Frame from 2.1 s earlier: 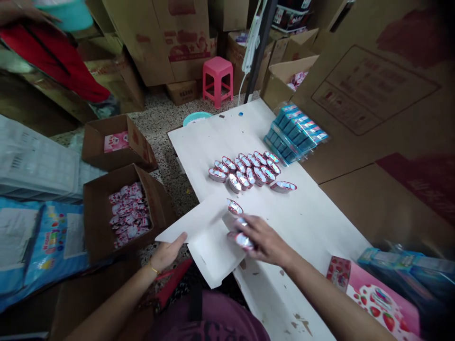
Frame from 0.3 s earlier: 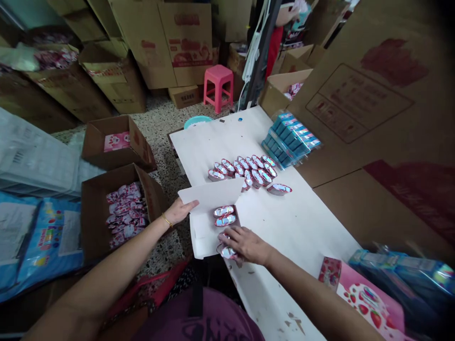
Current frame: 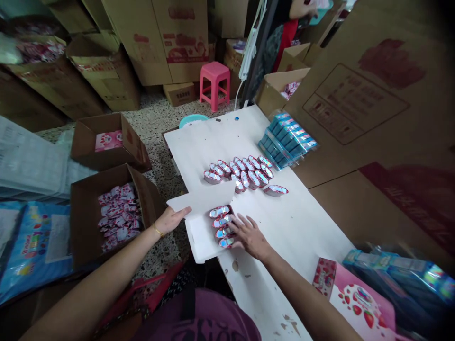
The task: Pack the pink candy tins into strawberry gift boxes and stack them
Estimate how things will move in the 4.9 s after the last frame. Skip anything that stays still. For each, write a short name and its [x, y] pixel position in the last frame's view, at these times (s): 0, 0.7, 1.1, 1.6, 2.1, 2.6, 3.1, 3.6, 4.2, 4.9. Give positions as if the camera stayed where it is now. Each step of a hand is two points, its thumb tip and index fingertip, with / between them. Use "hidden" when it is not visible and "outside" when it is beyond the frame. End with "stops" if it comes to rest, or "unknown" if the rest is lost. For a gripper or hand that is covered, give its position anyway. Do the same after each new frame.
pink strawberry gift box: [212, 230] [214, 227] [215, 230] [213, 227] [212, 224] [216, 221] [211, 225] [211, 230] [216, 228] [236, 227]
pair of pink candy tins: [221, 217] [222, 213] [223, 216] [224, 213] [226, 208] [225, 210] [222, 212] [219, 217] [224, 215] [249, 221]
pair of pink candy tins: [225, 238] [230, 228] [228, 235] [228, 231] [228, 228] [228, 224] [222, 237] [223, 239] [227, 235] [246, 242]
pair of pink candy tins: [242, 181] [244, 179] [249, 212] [186, 221] [198, 206] [204, 196] [187, 215] [176, 229] [191, 218] [233, 212]
pair of pink candy tins: [257, 178] [257, 178] [257, 178] [257, 178] [257, 178] [251, 180] [236, 226] [199, 248] [206, 243] [222, 228]
left hand: [192, 208]/[194, 201] [192, 210]/[195, 209] [199, 204]/[202, 199] [196, 202]/[200, 200] [195, 203]/[198, 200] [196, 199]/[197, 197] [195, 202]/[199, 198] [195, 204]/[200, 200] [195, 225]/[187, 213] [218, 213]/[217, 205]
right hand: [236, 238]/[231, 220] [238, 195]/[241, 182] [251, 217]/[260, 201] [199, 235]/[188, 218] [211, 225]/[207, 211] [244, 182]/[251, 172] [236, 232]/[241, 207] [204, 261]/[191, 238] [239, 224]/[239, 210] [220, 242]/[219, 242]

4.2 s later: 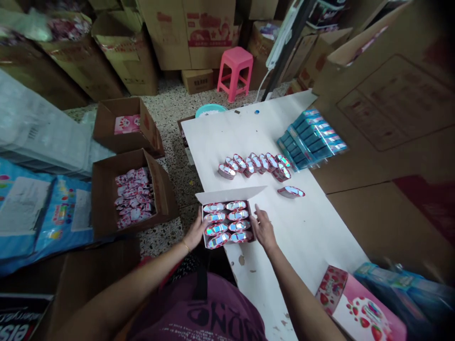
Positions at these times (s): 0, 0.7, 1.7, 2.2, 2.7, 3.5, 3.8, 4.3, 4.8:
pink strawberry gift box: [227, 223] [244, 223] [240, 221] [235, 230] [238, 223] [251, 214] [251, 213] [248, 213] [251, 216]
pair of pink candy tins: [237, 210] [261, 220] [260, 218] hidden hidden hidden hidden hidden hidden
pair of pink candy tins: [240, 231] [255, 239] [252, 238] hidden hidden hidden hidden hidden hidden
pair of pink candy tins: [214, 212] [241, 207] [243, 207] hidden hidden hidden hidden hidden hidden
pair of pink candy tins: [217, 235] [233, 223] [234, 226] hidden hidden hidden hidden hidden hidden
left hand: [207, 217]/[200, 204] [231, 208]/[230, 200] [233, 205]/[235, 193] [230, 227]/[241, 209] [228, 235]/[240, 218] [231, 222]/[229, 223] [230, 226]/[227, 226] [229, 222]/[228, 222] [230, 227]/[227, 228]
right hand: [252, 221]/[253, 207] [230, 236]/[228, 236] [274, 226]/[276, 216] [253, 242]/[258, 218] [248, 249]/[252, 227] [273, 251]/[270, 252] stops

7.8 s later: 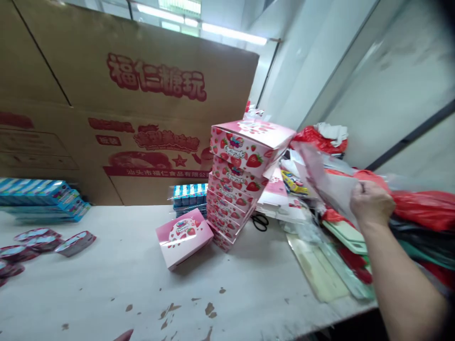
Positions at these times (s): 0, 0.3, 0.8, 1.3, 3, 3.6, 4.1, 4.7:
pink strawberry gift box, folded from a flat blank: [331, 185] outside outside outside hidden outside outside outside
right hand: [356, 187]/[358, 186] outside [229, 304]/[224, 293] [87, 257]/[110, 224] unknown

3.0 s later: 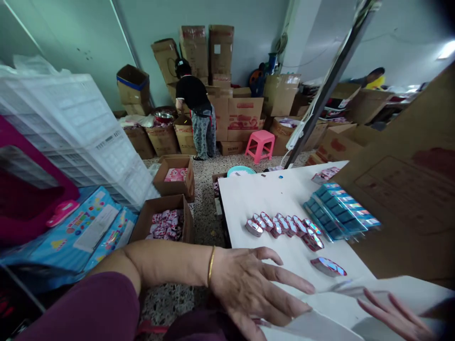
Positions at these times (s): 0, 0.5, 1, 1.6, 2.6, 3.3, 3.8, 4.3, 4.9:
pink strawberry gift box, folded from a flat blank: [348, 313] [299, 305] [289, 296] [293, 298] [294, 302] [284, 302] [280, 301] [278, 305] [267, 281]
left hand: outside [258, 306]/[252, 290] unknown

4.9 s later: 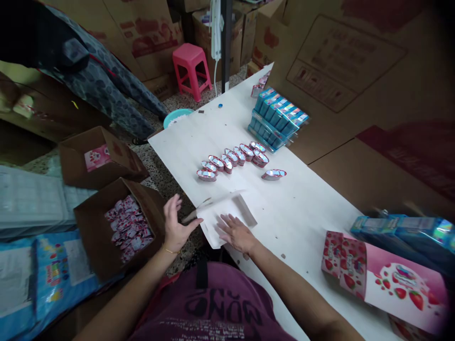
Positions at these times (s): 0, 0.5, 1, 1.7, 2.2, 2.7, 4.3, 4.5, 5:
pink strawberry gift box, folded from a flat blank: [226, 220] [217, 214] [209, 209] [206, 208] [209, 206] [207, 205] [204, 210] stops
pair of pink candy tins: [259, 153] [259, 153] [257, 151] [208, 192] [208, 190] [206, 189] [207, 196] stops
pair of pink candy tins: [274, 175] [271, 170] [264, 167] [264, 167] [256, 152] [253, 163] [216, 202] [216, 202] [216, 209]
pair of pink candy tins: [237, 155] [237, 155] [237, 155] [237, 155] [237, 155] [237, 155] [234, 162] [250, 175] [244, 192]
right hand: [222, 238]/[219, 227] [265, 175]/[270, 160] [256, 155]/[258, 141] [225, 189]/[214, 183] [257, 148]/[260, 144] [255, 162]/[251, 158] [230, 160]/[228, 153] [246, 177]/[244, 167] [240, 197]/[242, 175]

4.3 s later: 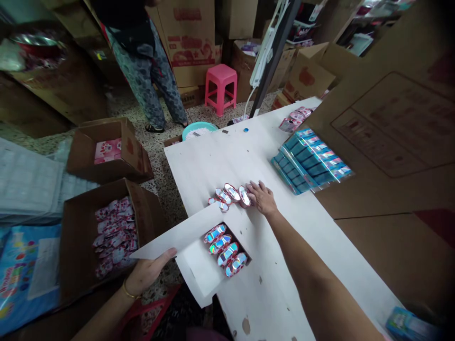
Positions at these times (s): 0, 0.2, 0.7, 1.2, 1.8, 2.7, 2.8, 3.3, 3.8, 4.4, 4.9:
pink strawberry gift box, folded from a flat blank: [211, 260] [212, 259] [214, 267] [211, 262] [213, 257] [214, 253] [215, 256] [218, 265] [223, 260] [225, 253] [241, 256]
pair of pink candy tins: [218, 239] [216, 238] [222, 246] [222, 240] [223, 236] [224, 233] [224, 235] [228, 241] [236, 241] [236, 236] [256, 249]
pair of pink candy tins: [232, 260] [231, 259] [232, 275] [233, 257] [236, 259] [233, 258] [233, 260] [235, 268] [244, 268] [242, 262] [250, 275]
pair of pink candy tins: [252, 195] [267, 216] [262, 244] [188, 262] [197, 248] [200, 247] [200, 249] [204, 257] [210, 247] [212, 241] [233, 237]
pair of pink candy tins: [238, 195] [238, 195] [238, 195] [238, 195] [238, 195] [251, 214] [256, 229] [271, 249] [210, 274] [213, 269] [225, 261]
left hand: [175, 247]/[175, 237] [176, 250]/[179, 238] [188, 245]/[191, 231] [184, 237]/[189, 228] [188, 238]/[192, 229] [187, 238]/[191, 227] [187, 239]/[190, 228] [198, 246]/[200, 230] [205, 229]/[204, 230] [196, 249]/[193, 230] [220, 240]/[222, 221]
right hand: [250, 195]/[247, 185] [265, 220]/[263, 206] [259, 253]/[267, 226] [196, 277]/[173, 253] [207, 258]/[194, 248] [250, 225]/[245, 213] [255, 233]/[260, 215] [266, 254]/[279, 234] [214, 297]/[203, 265] [215, 288]/[211, 264] [276, 274]/[277, 256]

